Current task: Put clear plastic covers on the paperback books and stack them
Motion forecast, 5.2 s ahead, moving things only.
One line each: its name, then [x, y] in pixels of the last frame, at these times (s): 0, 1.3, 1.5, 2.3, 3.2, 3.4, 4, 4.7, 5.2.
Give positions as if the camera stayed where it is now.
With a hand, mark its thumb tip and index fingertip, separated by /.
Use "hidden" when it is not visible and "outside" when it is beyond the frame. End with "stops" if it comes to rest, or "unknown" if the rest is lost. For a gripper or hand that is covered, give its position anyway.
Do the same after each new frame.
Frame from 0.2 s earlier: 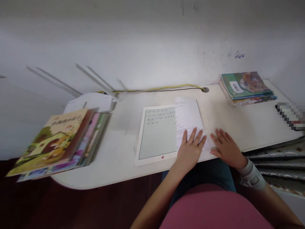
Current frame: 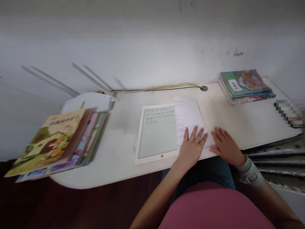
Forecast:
orange illustrated paperback workbook: [175, 131] [178, 128] [178, 128] [179, 127] [184, 127] [184, 127] [185, 126] stops
clear plastic book cover: [175, 134] [180, 130] [180, 130] [181, 129] [184, 128] stops
left hand: [203, 144]/[207, 135] [205, 134]/[203, 119] [206, 135]/[204, 119] [207, 133]/[203, 115] unknown
right hand: [210, 150]/[211, 133] [216, 140]/[216, 127] [217, 135]/[219, 121] [219, 135]/[219, 122] [219, 135]/[218, 120] [219, 136]/[218, 120] [219, 136]/[218, 120] [214, 138]/[213, 126] [173, 151]/[171, 139]

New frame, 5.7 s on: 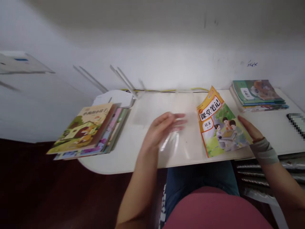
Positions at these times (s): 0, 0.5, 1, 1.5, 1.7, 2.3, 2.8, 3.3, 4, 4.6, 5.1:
orange illustrated paperback workbook: [222, 124] [221, 127] [221, 128] [221, 126] [221, 125] [214, 124] [210, 126] [209, 127] stops
left hand: [175, 117]/[174, 123] [153, 135]/[152, 138] [213, 142]/[203, 129] [215, 146]/[206, 128] [217, 149]/[207, 128] [178, 136]/[175, 126] [180, 139]/[174, 126] [184, 143]/[177, 127] [185, 143]/[177, 126] unknown
right hand: [237, 116]/[224, 118] [233, 129]/[229, 123] [244, 126]/[239, 121] [240, 130]/[236, 122] [239, 129]/[233, 119] [192, 135]/[191, 125] [183, 136]/[180, 128] [190, 109]/[191, 97] [189, 112]/[190, 106] stops

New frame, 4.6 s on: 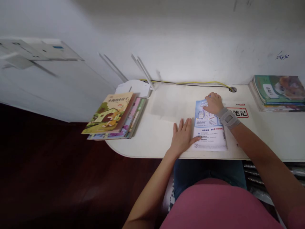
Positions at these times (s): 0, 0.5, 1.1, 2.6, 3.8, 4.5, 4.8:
orange illustrated paperback workbook: [224, 125] [223, 125] [222, 125] [218, 126] [216, 126] [210, 128] [230, 123]
clear plastic book cover: [210, 125] [209, 125] [208, 125] [205, 127] [203, 128] [193, 133] [232, 118]
right hand: [204, 107]/[206, 101] [203, 107]/[204, 101] [203, 110]/[205, 98] [203, 128]/[208, 111] [197, 119]/[203, 105] [205, 151]/[204, 133] unknown

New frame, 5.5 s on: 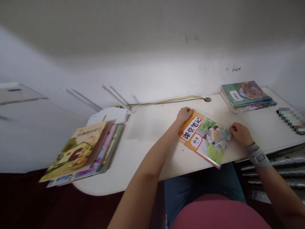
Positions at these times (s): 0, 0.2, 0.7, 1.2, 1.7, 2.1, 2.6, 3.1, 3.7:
orange illustrated paperback workbook: [205, 137] [205, 137] [202, 127] [201, 127] [201, 127] [202, 128] [199, 128] stops
clear plastic book cover: [208, 134] [208, 133] [202, 123] [201, 126] [201, 127] [202, 128] [199, 128] stops
left hand: [193, 110]/[190, 114] [193, 108]/[193, 109] [176, 109]/[175, 109] [197, 114]/[194, 114] [200, 122]/[197, 113] [193, 118]/[189, 112] [195, 122]/[194, 114] [178, 119]/[178, 121] [180, 116]/[180, 112]
right hand: [231, 128]/[231, 130] [231, 125]/[231, 126] [216, 107]/[215, 107] [218, 109]/[216, 108] [196, 115]/[196, 112] [212, 117]/[214, 110] [197, 123]/[196, 115] [205, 117]/[203, 114] [206, 117]/[204, 112]

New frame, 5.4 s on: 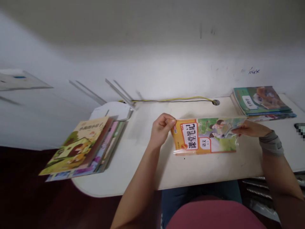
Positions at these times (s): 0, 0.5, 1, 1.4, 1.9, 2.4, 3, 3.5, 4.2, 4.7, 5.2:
orange illustrated paperback workbook: [205, 135] [205, 138] [206, 133] [207, 133] [207, 133] [206, 134] [206, 133] [240, 103] [258, 97] [263, 98] [261, 98]
clear plastic book cover: [205, 134] [205, 139] [206, 133] [207, 133] [207, 133] [206, 134] [206, 133] [240, 103] [258, 97] [263, 98] [261, 98]
left hand: [175, 120]/[173, 122] [172, 132]/[170, 135] [184, 117]/[182, 120] [204, 121]/[200, 115] [200, 123]/[197, 115] [195, 114]/[189, 118] [186, 139]/[186, 135] [214, 110]/[217, 106] [245, 100]/[246, 96] [254, 111]/[257, 102] [267, 121]/[275, 115]
right hand: [234, 133]/[233, 135] [249, 147]/[236, 129] [222, 112]/[222, 115] [222, 113]/[222, 114] [208, 125]/[207, 117] [215, 124]/[215, 115] [215, 123]/[215, 115] [226, 125]/[222, 122] stops

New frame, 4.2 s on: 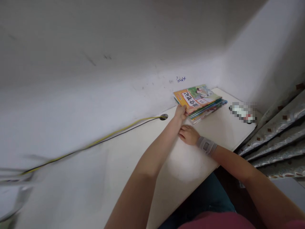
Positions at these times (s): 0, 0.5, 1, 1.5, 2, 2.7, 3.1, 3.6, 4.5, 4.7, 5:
clear plastic book cover: hidden hidden hidden [72, 192] [68, 193] [84, 183] [129, 170] [163, 165] stops
left hand: [188, 105]/[188, 101] [197, 112]/[196, 104] [212, 115]/[215, 107] [192, 132]/[194, 123] [105, 198]/[91, 194] [90, 190]/[98, 181] outside/[60, 196] [121, 213]/[124, 197] outside outside unknown

